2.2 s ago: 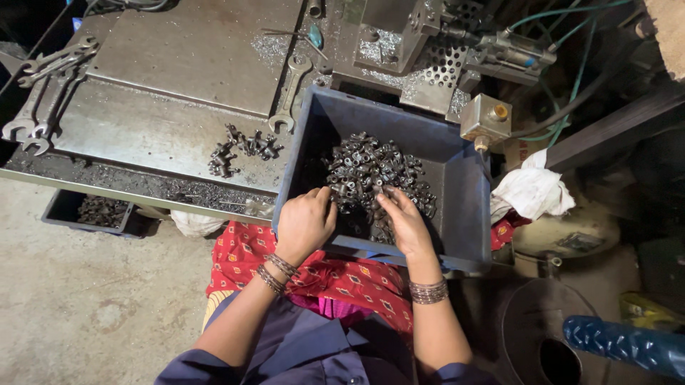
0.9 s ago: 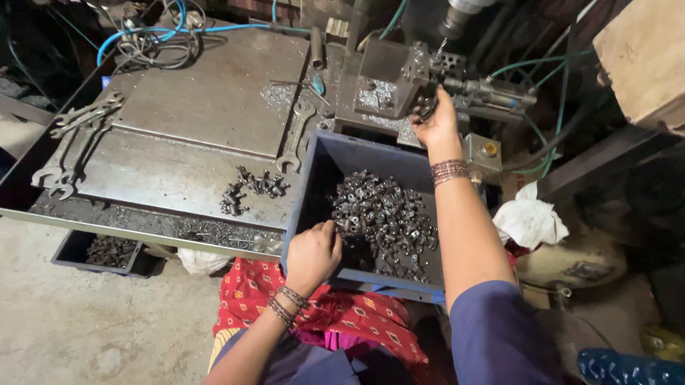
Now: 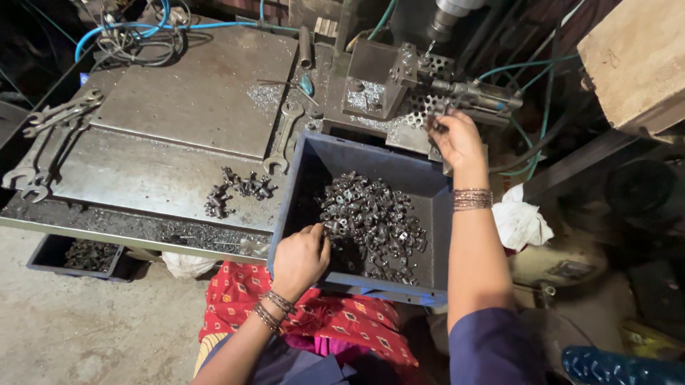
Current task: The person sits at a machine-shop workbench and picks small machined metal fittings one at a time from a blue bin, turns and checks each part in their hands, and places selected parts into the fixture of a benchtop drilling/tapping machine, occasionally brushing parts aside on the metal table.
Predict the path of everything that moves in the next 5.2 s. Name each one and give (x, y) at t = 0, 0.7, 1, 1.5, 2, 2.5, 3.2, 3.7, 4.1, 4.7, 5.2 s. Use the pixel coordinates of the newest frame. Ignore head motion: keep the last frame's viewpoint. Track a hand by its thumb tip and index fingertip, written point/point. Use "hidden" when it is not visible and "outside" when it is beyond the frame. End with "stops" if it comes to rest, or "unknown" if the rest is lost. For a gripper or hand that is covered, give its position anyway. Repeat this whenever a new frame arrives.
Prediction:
small dark metal fitting: (438, 124) (428, 84) (425, 78) stops
handful of dark metal fittings: (216, 203) (216, 203) (216, 203) (216, 203) (216, 203) (214, 198) (208, 203) (320, 231) (326, 241) stops
left hand: (328, 239)/(318, 236) (327, 236)/(318, 238) (328, 238)/(317, 237) (328, 236)/(320, 235) (339, 242)/(342, 211) (222, 192)/(214, 181) (221, 189)/(213, 193) (326, 231)/(319, 223) (332, 244)/(323, 236) stops
right hand: (438, 114)/(439, 106) (440, 72)/(426, 76) (479, 147)/(478, 133) (475, 176)/(473, 154) (336, 263)/(337, 234) (341, 249)/(349, 238) (338, 249)/(348, 239) (340, 250)/(351, 238) (337, 256)/(349, 244) stops

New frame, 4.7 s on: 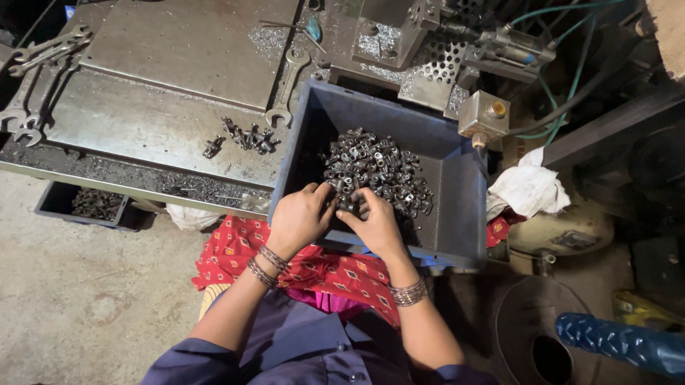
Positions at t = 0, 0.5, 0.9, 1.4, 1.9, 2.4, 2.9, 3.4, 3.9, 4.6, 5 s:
small dark metal fitting: (449, 15) (449, 15) (449, 15) (449, 15) (448, 15) (479, 36) hidden hidden hidden hidden hidden
small dark metal fitting: (347, 203) (345, 203) (345, 204) (377, 165) (433, 50) (446, 44) (460, 38) (446, 23) (451, 20) stops
right hand: (339, 214)/(352, 203) (338, 214)/(351, 202) (338, 214)/(351, 203) (371, 175)/(373, 167) (452, 15)/(442, 28) (473, 27)/(472, 35) (458, 33)/(462, 23) (462, 12)/(450, 21) (453, 52)/(469, 32) (485, 99)/(485, 67) (440, 46)/(442, 21)

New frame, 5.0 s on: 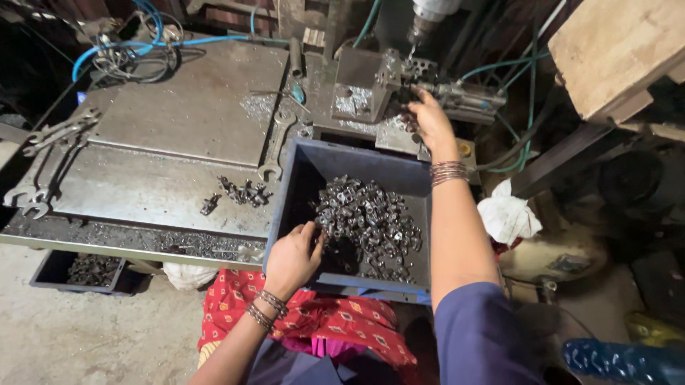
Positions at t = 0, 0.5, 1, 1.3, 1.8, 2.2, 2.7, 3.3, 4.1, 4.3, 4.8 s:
small dark metal fitting: hidden hidden hidden (327, 238) (336, 233) (336, 235) (341, 238) (337, 236) stops
left hand: (323, 236)/(314, 231) (323, 239)/(313, 233) (324, 240)/(314, 232) (324, 247)/(315, 219) (328, 249)/(321, 236) (329, 248)/(319, 237) (326, 249)/(316, 241) stops
right hand: (407, 102)/(406, 81) (477, 163)/(466, 147) (476, 172)/(464, 149) (334, 243)/(329, 230) (343, 234)/(340, 230) (339, 238)/(336, 233) (353, 227)/(348, 224) (342, 234)/(338, 232) stops

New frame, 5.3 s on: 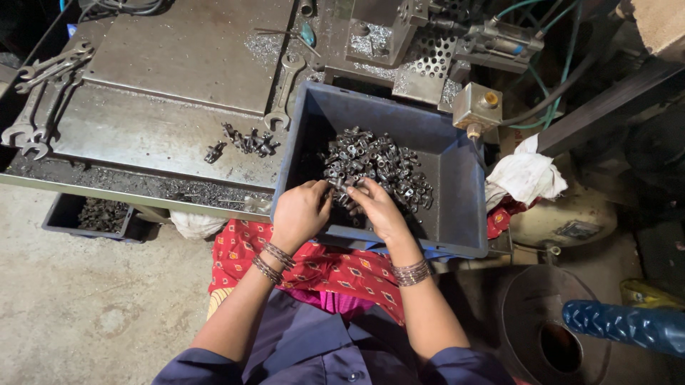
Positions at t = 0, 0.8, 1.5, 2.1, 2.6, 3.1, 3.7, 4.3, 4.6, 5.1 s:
small dark metal fitting: (345, 185) (429, 63) (433, 69) (440, 24) (432, 14) stops
left hand: (331, 194)/(324, 192) (330, 193)/(323, 189) (329, 193)/(322, 191) (329, 192)/(322, 188) (329, 191)/(323, 187) (330, 187)/(324, 185) (335, 188)/(341, 156) (258, 141)/(252, 131) (264, 150)/(267, 134) (264, 159)/(266, 148)
right hand: (350, 190)/(346, 186) (445, 38)/(434, 39) (428, 68)/(429, 75) (451, 9)/(456, 15) (462, 56)/(475, 41) (493, 119)/(490, 99) (324, 206)/(321, 182) (324, 192)/(330, 181) stops

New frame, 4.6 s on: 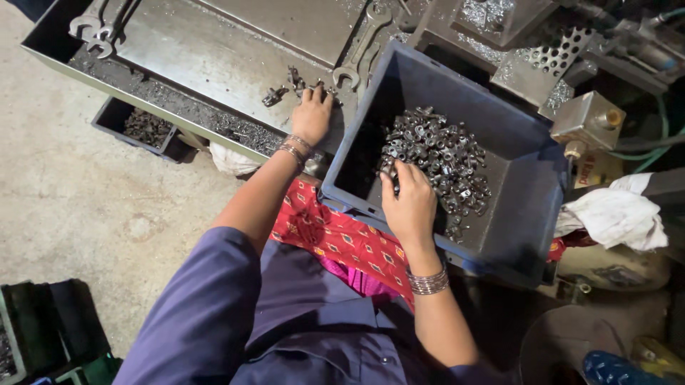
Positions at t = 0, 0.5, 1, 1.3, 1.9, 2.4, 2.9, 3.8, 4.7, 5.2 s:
small dark metal fitting: outside outside outside outside outside outside outside (583, 10) hidden hidden
small dark metal fitting: (390, 170) (388, 169) (387, 168) (388, 169) (395, 169) (398, 171) (479, 116) (569, 47) (580, 3) outside
handful of dark metal fittings: (320, 95) (315, 109) (301, 103) (306, 107) (361, 130) hidden hidden hidden hidden hidden
left hand: (326, 107)/(333, 90) (323, 116)/(328, 105) (294, 84)/(294, 88) (308, 111)/(316, 100) (369, 138)/(372, 122) (387, 181)/(395, 162) (386, 176)/(396, 151) (385, 175)/(392, 150) (385, 173)/(392, 148) (384, 174)/(391, 139)
right hand: (384, 174)/(393, 164) (383, 174)/(394, 165) (382, 174)/(394, 164) (383, 174)/(393, 165) (390, 176)/(399, 164) (391, 183)/(396, 168) (471, 126)/(463, 125) outside/(587, 14) outside/(579, 0) (606, 138)/(613, 119)

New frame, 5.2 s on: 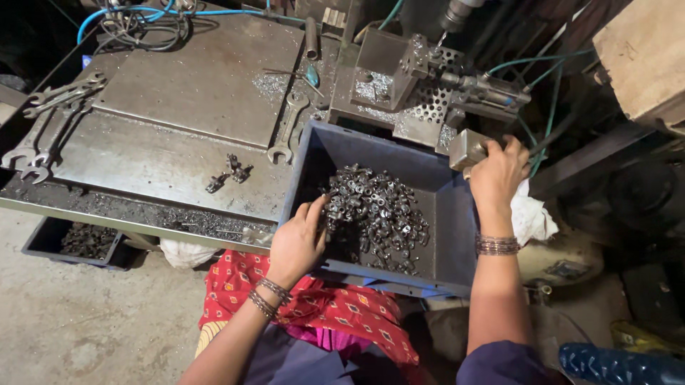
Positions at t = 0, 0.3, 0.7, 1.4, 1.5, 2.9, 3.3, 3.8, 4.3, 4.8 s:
left hand: (325, 228)/(323, 198) (327, 225)/(313, 189) (329, 230)/(318, 189) (326, 226)/(324, 210) stops
right hand: (488, 160)/(487, 146) (477, 161)/(477, 144) (331, 213)/(327, 212) (330, 225)/(328, 214) (328, 227)/(326, 216) (331, 228)/(326, 217) (331, 231)/(326, 219) (332, 226)/(331, 212) (330, 229)/(328, 215) (329, 228)/(326, 215)

